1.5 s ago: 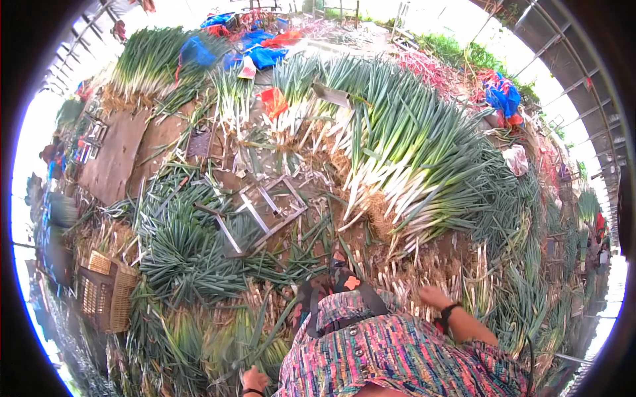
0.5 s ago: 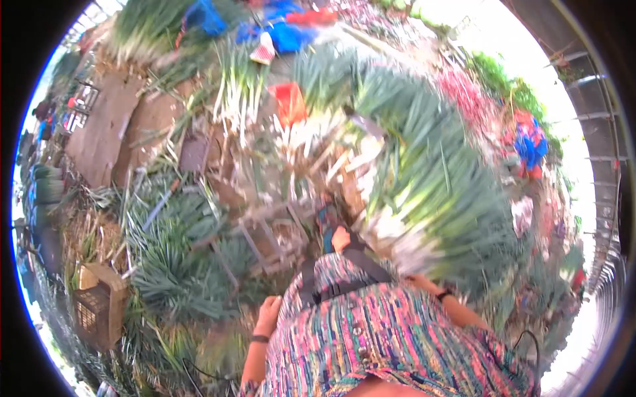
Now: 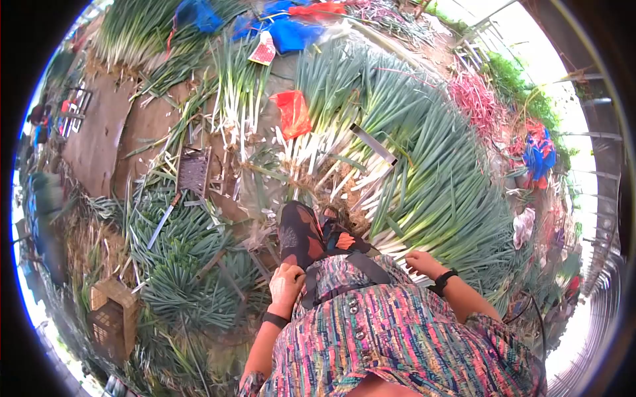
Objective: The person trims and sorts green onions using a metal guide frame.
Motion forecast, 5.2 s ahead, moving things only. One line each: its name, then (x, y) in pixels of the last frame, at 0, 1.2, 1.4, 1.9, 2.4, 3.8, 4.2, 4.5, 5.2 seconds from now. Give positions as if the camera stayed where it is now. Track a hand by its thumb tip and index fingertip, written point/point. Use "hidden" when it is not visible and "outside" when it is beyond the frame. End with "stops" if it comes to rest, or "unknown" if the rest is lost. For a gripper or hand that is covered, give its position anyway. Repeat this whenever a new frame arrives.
metal guide frame: (258, 260) (258, 260) (258, 260) (258, 260) (258, 260) (258, 260) (262, 262) (280, 256) (283, 262)
left hand: (302, 276)/(300, 273) (204, 191)/(203, 193) (215, 193)/(213, 196) (224, 145)/(216, 144) (233, 106)/(229, 105) (267, 247)/(274, 243) (272, 253)/(272, 250) (286, 244)/(286, 242) (346, 168)/(350, 168)
right hand: (406, 259)/(404, 260) (296, 233)/(298, 230) (308, 227)/(309, 233) (270, 248)/(260, 255) (208, 227)/(196, 232) (208, 261)/(205, 261) (216, 269)/(215, 271) (236, 274)/(235, 275) (240, 275)/(239, 276)

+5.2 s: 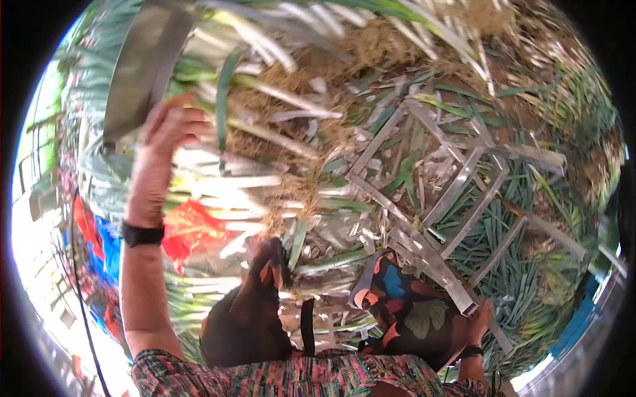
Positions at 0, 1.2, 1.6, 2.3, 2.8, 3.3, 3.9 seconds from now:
metal end plate with two rails: (147, 67) (147, 67) (147, 67) (118, 112) (251, 56) (269, 37) (285, 54)
red plastic bag: (191, 230) (147, 249) (135, 244) stops
left hand: (183, 117)/(193, 103) (121, 272)/(126, 260) (92, 133)/(95, 126) (93, 129)/(92, 138) (210, 58)/(209, 62) (232, 34)/(230, 39) (251, 45)/(249, 48)
right hand: (486, 304)/(486, 299) (451, 310)/(448, 302) (445, 323)/(446, 312) (455, 325)/(448, 316) (455, 311)/(449, 302) (439, 300)/(458, 274) (445, 303)/(456, 281)

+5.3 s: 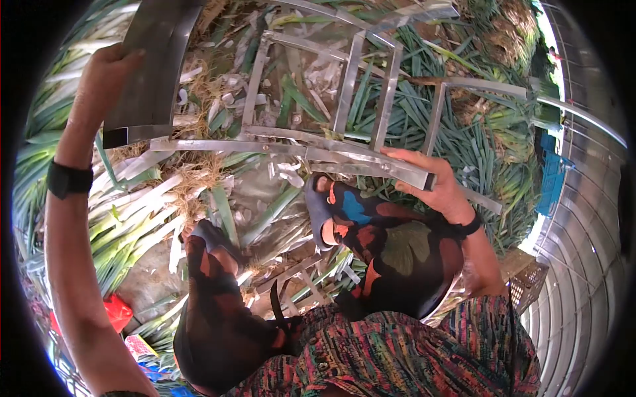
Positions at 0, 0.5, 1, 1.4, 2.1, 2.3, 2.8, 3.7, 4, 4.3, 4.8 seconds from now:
metal guide frame: (373, 101) (379, 104) (386, 103) (384, 105) (381, 107) (382, 105) (379, 96) stops
metal end plate with two rails: (154, 65) (203, 46) (203, 69) (200, 70) (189, 74) (188, 73) (193, 67) (194, 67) (195, 66) (194, 68) (184, 67)
left hand: (144, 53)/(145, 48) (191, 37)/(179, 44) (177, 84)/(180, 78) (186, 82)/(179, 88) (172, 80)/(165, 87) (175, 77)/(165, 87) (181, 73)/(168, 79) (179, 103)/(179, 98) (180, 106)/(180, 101) (173, 107)/(178, 102) (166, 108)/(170, 102)
right hand: (398, 186)/(389, 151) (393, 173)/(389, 139) (411, 181)/(408, 154) (412, 177)/(408, 153) (406, 174)/(401, 150) (405, 175)/(403, 149) (490, 219)/(501, 186) (314, 186)/(318, 153) (315, 193)/(316, 160) (308, 197)/(316, 159) (304, 188)/(310, 151)

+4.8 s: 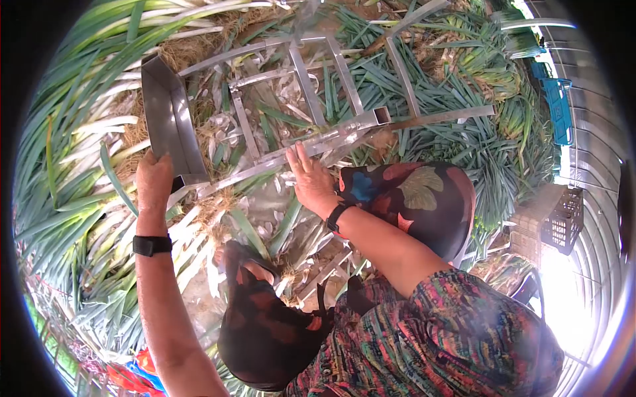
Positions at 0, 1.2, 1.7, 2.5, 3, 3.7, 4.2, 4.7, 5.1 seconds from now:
metal end plate with two rails: (171, 121) (175, 121) (169, 122) (179, 138) (174, 120) stops
long green onion: hidden hidden hidden hidden hidden (258, 323) (258, 346) (172, 344) outside
left hand: (166, 151)/(169, 148) (169, 147)/(170, 147) (162, 152)/(162, 149) (147, 166)/(154, 159) (227, 360)/(230, 359) (243, 326)/(249, 325) (238, 349)/(243, 349) (169, 353)/(165, 347) outside
right hand: (300, 184)/(291, 150) (300, 183)/(296, 147) (297, 182)/(291, 147) (295, 182)/(289, 149) (292, 181)/(286, 145) (280, 197)/(263, 169) (284, 204)/(265, 179) (299, 282)/(276, 260) outside/(286, 390)

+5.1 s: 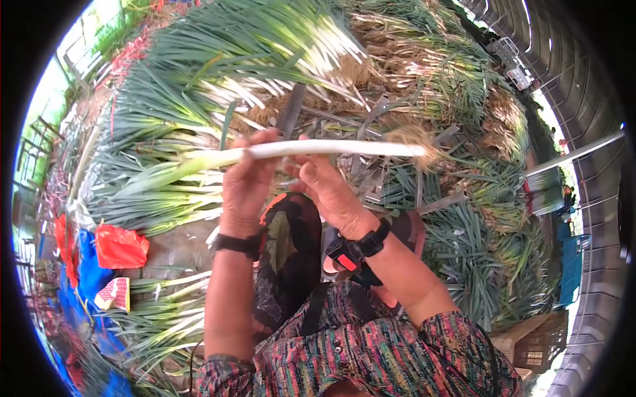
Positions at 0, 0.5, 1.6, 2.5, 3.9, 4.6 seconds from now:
long green onion: (268, 150) (494, 113) (369, 134) (350, 193) (370, 177) (370, 177)
left hand: (246, 153)/(250, 144) (297, 136)/(326, 144) (208, 276)/(211, 277) (230, 283)/(233, 285) (188, 270)/(188, 294) (154, 209)/(157, 201)
right hand: (310, 164)/(300, 144) (582, 212)/(580, 187) (360, 126)/(349, 123) (339, 170)/(331, 167) (339, 153)/(332, 147) (302, 141)/(296, 134)

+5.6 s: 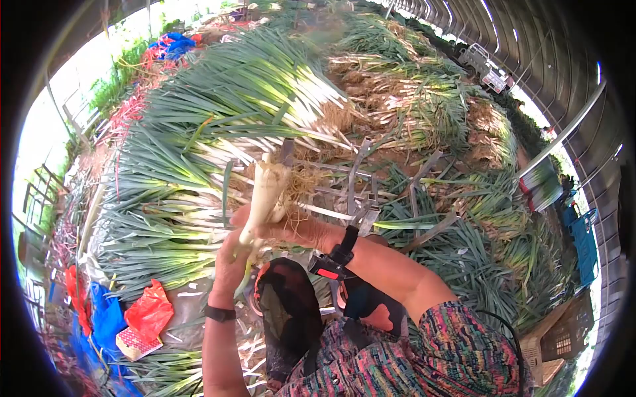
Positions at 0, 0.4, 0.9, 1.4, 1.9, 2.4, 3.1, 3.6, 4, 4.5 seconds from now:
long green onion: (250, 230) (257, 235) (278, 188) (257, 200) (280, 246) (324, 251) (206, 137) (309, 165) (384, 156) (359, 196)
small bunch of green onions: (264, 197) (170, 214) (165, 365) hidden hidden hidden hidden hidden hidden hidden
left hand: (248, 249)/(244, 231) (169, 252)/(161, 235) (160, 370)/(158, 360) (205, 317)/(182, 300) (253, 262)/(245, 253) (302, 269)/(290, 266) (215, 163)/(205, 178) (217, 97)/(238, 125) (223, 155)/(241, 157) (206, 294)/(213, 297)
right hand: (255, 233)/(239, 214) (303, 167)/(284, 154) (361, 94)/(348, 86) (341, 117)/(326, 119) (346, 189)/(325, 194) (399, 163)/(394, 174) (432, 206)/(435, 181) (367, 209)/(354, 162) (413, 167)/(397, 150) (371, 203)/(356, 193)

